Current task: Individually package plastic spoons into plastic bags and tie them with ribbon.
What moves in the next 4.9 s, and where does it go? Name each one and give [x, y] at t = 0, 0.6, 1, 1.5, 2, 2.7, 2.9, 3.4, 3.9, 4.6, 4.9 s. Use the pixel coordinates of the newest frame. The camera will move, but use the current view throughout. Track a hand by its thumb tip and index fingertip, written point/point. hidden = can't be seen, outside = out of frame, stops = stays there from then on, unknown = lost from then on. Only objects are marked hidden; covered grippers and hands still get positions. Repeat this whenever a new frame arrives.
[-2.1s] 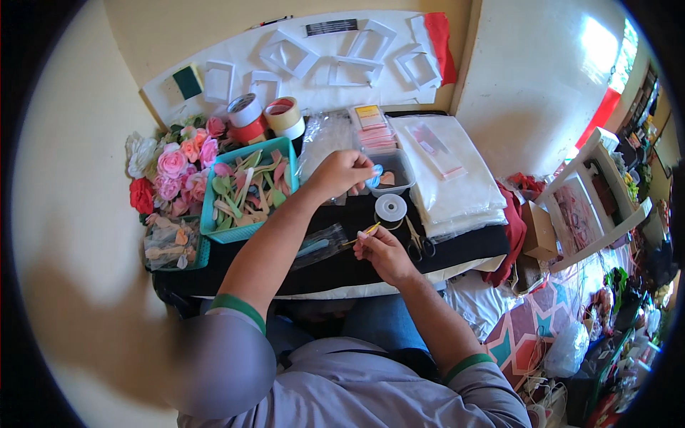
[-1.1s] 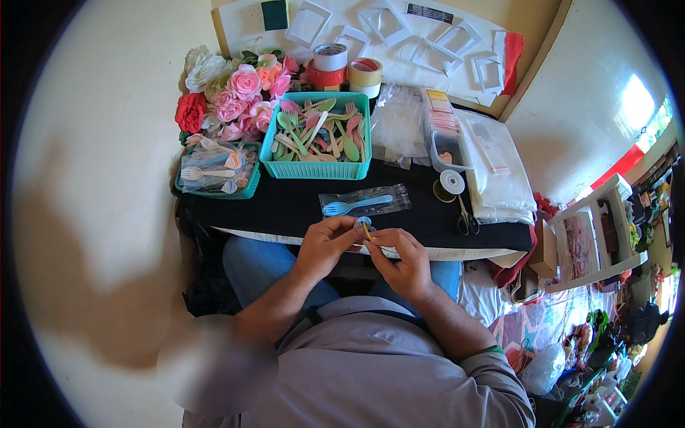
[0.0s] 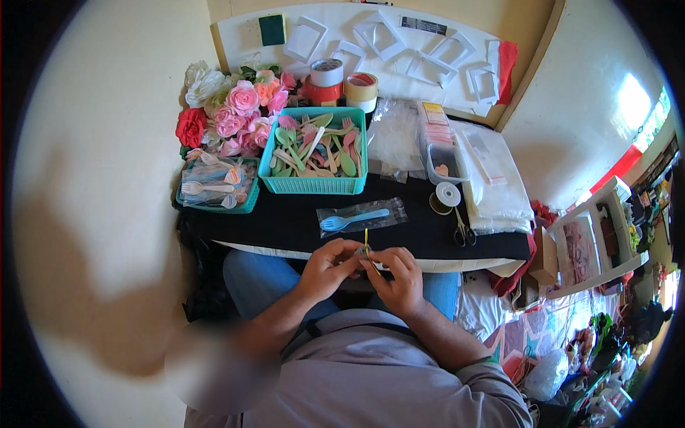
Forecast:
clear bag with blue plastic cutlery: [362, 217] [362, 217] [362, 217] [378, 218] [374, 214] [380, 234] [382, 239] [378, 249] [371, 253] [373, 262] [372, 268]
blue heart-shaped tag: [362, 254] [369, 264] [415, 242] [417, 255] [416, 251] [414, 247] [412, 251] [411, 249] [409, 251] [410, 259] [407, 263]
gold ribbon twist tie: [366, 240] [378, 246] [426, 221] [409, 232] [406, 229] [402, 222] [395, 225] [390, 233] [389, 229] [390, 241] [392, 239]
left hand: [361, 261]/[365, 250] [370, 266]/[374, 250] [374, 225]/[374, 207] [377, 218]/[372, 210] [379, 204]/[381, 197] [379, 228]/[383, 221] [383, 232]/[388, 224] [382, 241]/[388, 236] [381, 245]/[388, 236] [378, 248]/[386, 231] [382, 250]/[386, 240]
right hand: [368, 266]/[373, 258] [375, 259]/[380, 255] [420, 231]/[418, 232] [414, 239]/[410, 242] [412, 234]/[410, 233] [410, 228]/[419, 225] [404, 232]/[416, 231] [390, 241]/[399, 237] [394, 245]/[395, 238] [393, 251]/[397, 245] [389, 254]/[398, 248]

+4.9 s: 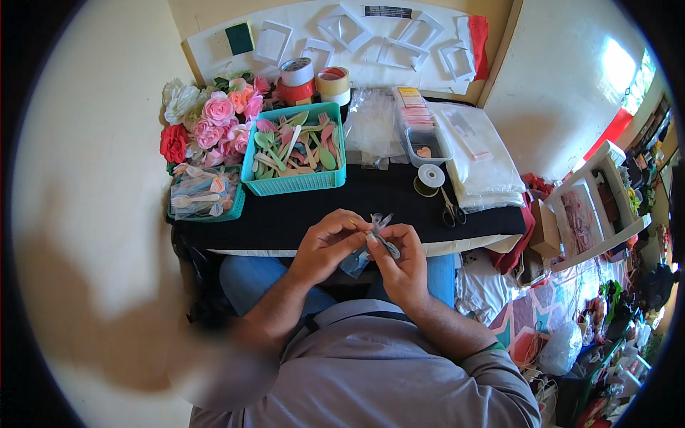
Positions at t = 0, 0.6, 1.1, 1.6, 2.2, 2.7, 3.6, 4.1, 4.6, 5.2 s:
clear bag with blue plastic cutlery: [358, 258] [372, 243] [365, 245] [358, 257] [358, 261] [356, 269] [349, 304] [343, 289] [335, 288] [313, 258]
blue heart-shaped tag: [391, 249] [395, 249] [390, 243] [377, 249] [366, 259] [364, 264] [355, 283] [350, 294] [350, 291] [343, 246]
gold ribbon twist tie: [372, 227] [372, 225] [369, 223] [366, 227] [357, 234] [360, 238] [358, 259] [357, 271] [353, 263] [331, 228]
left hand: [363, 238]/[366, 228] [364, 239]/[369, 232] [359, 237]/[359, 223] [359, 241]/[364, 219] [351, 245]/[357, 223] [345, 249]/[350, 235] [345, 299]/[352, 294] [334, 282]/[340, 270] [338, 272]/[344, 263] [311, 238]/[320, 231]
right hand: [371, 242]/[380, 235] [374, 244]/[381, 242] [373, 242]/[375, 239] [371, 252]/[372, 240] [365, 273]/[365, 242] [369, 282]/[375, 255] [362, 313]/[344, 266] [354, 293]/[351, 259] [346, 283]/[350, 262] [334, 231]/[337, 231]

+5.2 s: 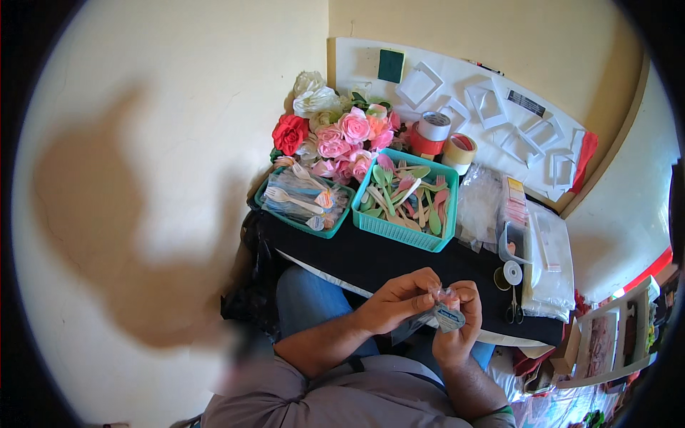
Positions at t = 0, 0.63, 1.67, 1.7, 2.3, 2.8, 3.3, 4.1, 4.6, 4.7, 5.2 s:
clear bag with blue plastic cutlery: [417, 319] [420, 322] [411, 329] [410, 329] [411, 341] [411, 339] [404, 331] [399, 329] [403, 333] [403, 335] [407, 342]
blue heart-shaped tag: [449, 318] [429, 338] [426, 341] [427, 341] [424, 337] [431, 350] [424, 341] [415, 339] [422, 340] [423, 342] [425, 352]
gold ribbon twist tie: [445, 299] hidden hidden hidden [442, 328] [444, 322] [436, 332] [432, 312] [437, 323] [434, 323] hidden
left hand: [427, 302]/[436, 299] [423, 319]/[431, 318] [423, 332]/[430, 328] [422, 331]/[429, 328] [421, 320]/[425, 325] [427, 338]/[431, 336] [417, 331]/[424, 326] [410, 326]/[415, 322] [418, 328]/[423, 326] [418, 330]/[424, 329] [418, 342]/[425, 340]
right hand: [445, 302]/[445, 302] [438, 314]/[445, 314] [433, 315]/[436, 317] [435, 315]/[438, 317] [432, 329]/[444, 320] [438, 326]/[441, 326] [438, 323]/[435, 317] [421, 324]/[424, 325] [434, 331]/[436, 322] [430, 334]/[437, 325] [433, 331]/[434, 328]

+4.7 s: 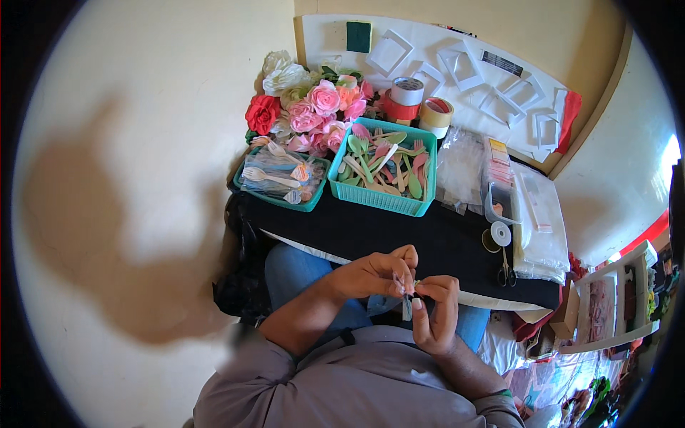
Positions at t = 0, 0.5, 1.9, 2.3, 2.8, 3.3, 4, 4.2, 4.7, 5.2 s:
clear bag with blue plastic cutlery: [385, 302] [391, 309] [393, 316] [399, 306] [404, 299] [394, 294] [394, 288] [404, 288] [407, 268] [394, 254]
blue heart-shaped tag: [407, 308] [410, 318] [404, 316] [408, 306] [425, 293] [422, 303] [414, 290] [430, 285] [426, 271] [412, 259]
gold ribbon twist tie: [416, 287] hidden [424, 293] [422, 288] hidden hidden [420, 277] [421, 271] [423, 257] [410, 243]
left hand: [400, 295]/[406, 293] [402, 308]/[408, 305] [405, 298]/[412, 302] [410, 287]/[417, 289] [420, 280]/[428, 275] [417, 292]/[426, 287] [415, 273]/[425, 275] [428, 270]/[436, 269] [417, 252]/[420, 240] [401, 241]/[395, 233]
right hand: [415, 299]/[420, 289] [417, 296]/[418, 293] [413, 306]/[424, 298] [420, 293]/[427, 287] [433, 276]/[434, 278] [433, 278]/[427, 280] [423, 285]/[421, 272] [430, 275]/[433, 267] [423, 261]/[422, 248] [408, 248]/[410, 238]

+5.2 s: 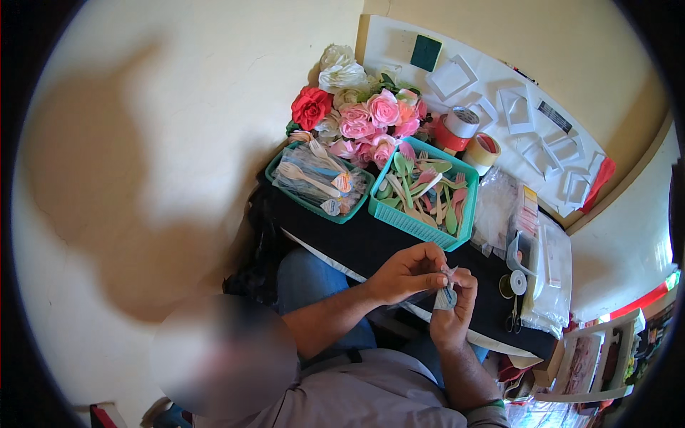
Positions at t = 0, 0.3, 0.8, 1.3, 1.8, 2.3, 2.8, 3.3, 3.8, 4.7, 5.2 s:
clear bag with blue plastic cutlery: [430, 291] [418, 286] [400, 263] [317, 175] [320, 177] [313, 176] [315, 174] [309, 171] stops
blue heart-shaped tag: [446, 299] [432, 293] [429, 273] [335, 190] [338, 189] [334, 189] [334, 192] hidden hidden hidden hidden
gold ribbon twist tie: [447, 282] [435, 275] [427, 257] hidden hidden hidden hidden hidden hidden hidden hidden
green plastic spoon and fork pair: hidden hidden hidden hidden hidden hidden [402, 174] [402, 174] [395, 181] [451, 167] [472, 272]
left hand: [442, 280]/[437, 271] [428, 276]/[422, 268] [385, 277]/[393, 258] [328, 171]/[324, 148] [324, 179]/[322, 157] [319, 177]/[324, 165] [327, 174]/[322, 156] [394, 174]/[382, 169] [400, 179]/[387, 168] [452, 172]/[440, 169] [475, 281]/[469, 274]
right hand: [441, 285]/[448, 277] [433, 282]/[439, 277] [453, 276]/[449, 265] [461, 287]/[453, 288] [454, 290]/[451, 291] [451, 291]/[449, 291] [461, 285]/[457, 286] [488, 277]/[478, 277] [487, 276]/[477, 276] stops

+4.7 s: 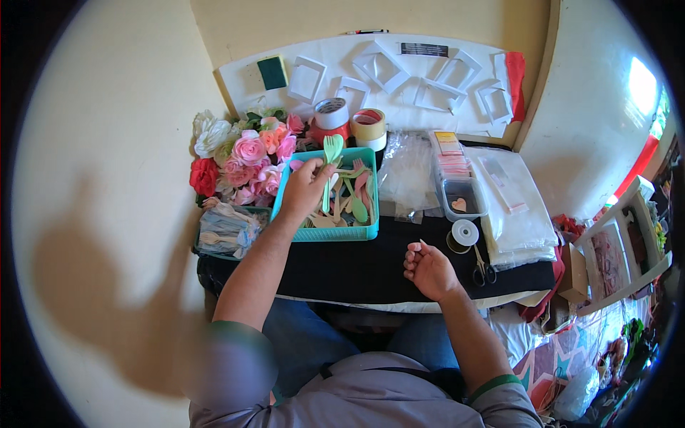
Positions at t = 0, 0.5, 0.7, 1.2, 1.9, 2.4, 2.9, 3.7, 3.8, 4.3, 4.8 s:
green plastic spoon and fork pair: [331, 163] [410, 247] [403, 247] [399, 249] [403, 250] [405, 251] [400, 244] [403, 255] [401, 257] [399, 253] [383, 260]
left hand: [332, 167]/[325, 170] [414, 254]/[407, 250] [406, 257]/[400, 252] [398, 250]/[392, 249] [402, 259]/[397, 249] [395, 261]/[398, 246] [396, 252]/[398, 244] [396, 263]/[398, 270] [395, 271]/[392, 272] [365, 261]/[369, 261] [351, 243]/[361, 245]
right hand: [424, 242]/[415, 249] [425, 242]/[413, 247] [428, 241]/[414, 244] [418, 245]/[417, 252] [418, 244]/[417, 251] [418, 245]/[414, 246] [424, 246]/[415, 245] [412, 248]/[407, 244] [412, 247]/[408, 244] [412, 248]/[410, 245] [398, 263]/[400, 259]

